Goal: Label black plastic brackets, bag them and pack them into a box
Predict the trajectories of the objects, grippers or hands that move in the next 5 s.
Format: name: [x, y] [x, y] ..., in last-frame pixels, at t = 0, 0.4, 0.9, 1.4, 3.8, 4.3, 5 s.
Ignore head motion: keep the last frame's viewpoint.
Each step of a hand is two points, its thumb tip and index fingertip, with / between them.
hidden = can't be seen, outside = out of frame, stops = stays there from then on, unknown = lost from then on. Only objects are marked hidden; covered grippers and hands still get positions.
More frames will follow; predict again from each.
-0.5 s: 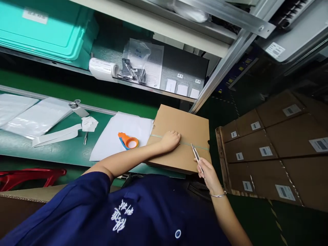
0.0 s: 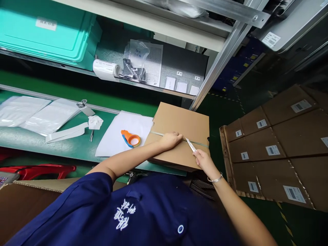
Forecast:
silver metal cutter: [191, 146] [191, 145] [190, 148] [171, 127] [95, 121] [95, 121] hidden
pale green packing strap: [183, 139] [183, 138] [182, 139] [123, 140] [208, 192] [198, 199] outside
left hand: [180, 140]/[178, 140] [180, 138]/[178, 139] [179, 135]/[177, 137] [121, 141]/[122, 146] [190, 166]/[189, 167] [192, 188]/[191, 188] outside
right hand: [194, 152]/[193, 156] [191, 151]/[191, 157] [188, 152]/[187, 155] [150, 128]/[150, 131] [217, 201]/[218, 202] unknown

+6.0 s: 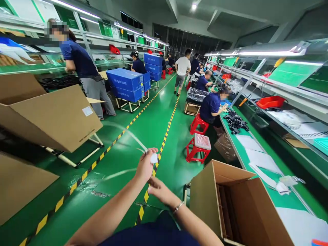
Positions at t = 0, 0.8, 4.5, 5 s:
pale green packing strap: [141, 147] [188, 115] hidden hidden
red plastic stool: [199, 147] [199, 147] [207, 151] [212, 157]
left hand: [151, 148]/[152, 153] [191, 119]/[190, 121] unknown
right hand: [150, 189]/[143, 179] [193, 115]/[190, 119] [208, 152]/[210, 155] unknown

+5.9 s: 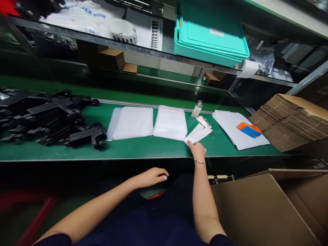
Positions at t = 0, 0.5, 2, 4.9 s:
blank white backing paper strip: [198, 135] [177, 158] [162, 155] hidden
left hand: [166, 178]/[169, 179] [172, 165]/[178, 158] [115, 165]/[126, 149] unknown
right hand: [189, 141]/[191, 146] [180, 165]/[184, 167] [186, 157]/[187, 156] [222, 117]/[223, 115]

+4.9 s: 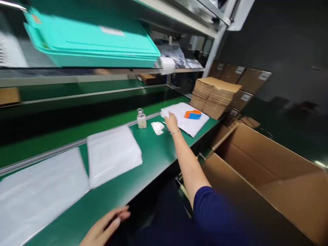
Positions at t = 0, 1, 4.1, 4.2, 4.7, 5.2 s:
open cardboard box with dividers: [266, 181] [252, 191] hidden hidden hidden hidden
strip of black printed labels: outside outside outside outside outside [14, 43]
right hand: [165, 119]/[166, 116] outside/[229, 228] outside unknown

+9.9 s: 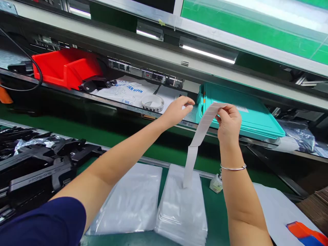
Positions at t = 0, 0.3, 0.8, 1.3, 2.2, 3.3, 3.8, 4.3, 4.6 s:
strip of black printed labels: [196, 140] [204, 163] [198, 196] [205, 207] [217, 220] [235, 216] [174, 216] stops
left hand: [190, 108]/[193, 106] [190, 168]/[195, 162] [191, 183]/[197, 171] [197, 180]/[200, 182] outside [184, 195]/[185, 184] [178, 212]/[176, 194] [36, 242]/[58, 216] [60, 227]/[68, 215]
right hand: [219, 109]/[218, 108] [233, 144]/[231, 145] [199, 184]/[198, 186] [197, 197]/[197, 188] [214, 197]/[217, 181] [222, 243]/[220, 231] [197, 213]/[203, 204] [175, 213]/[176, 202] [128, 219]/[128, 203]

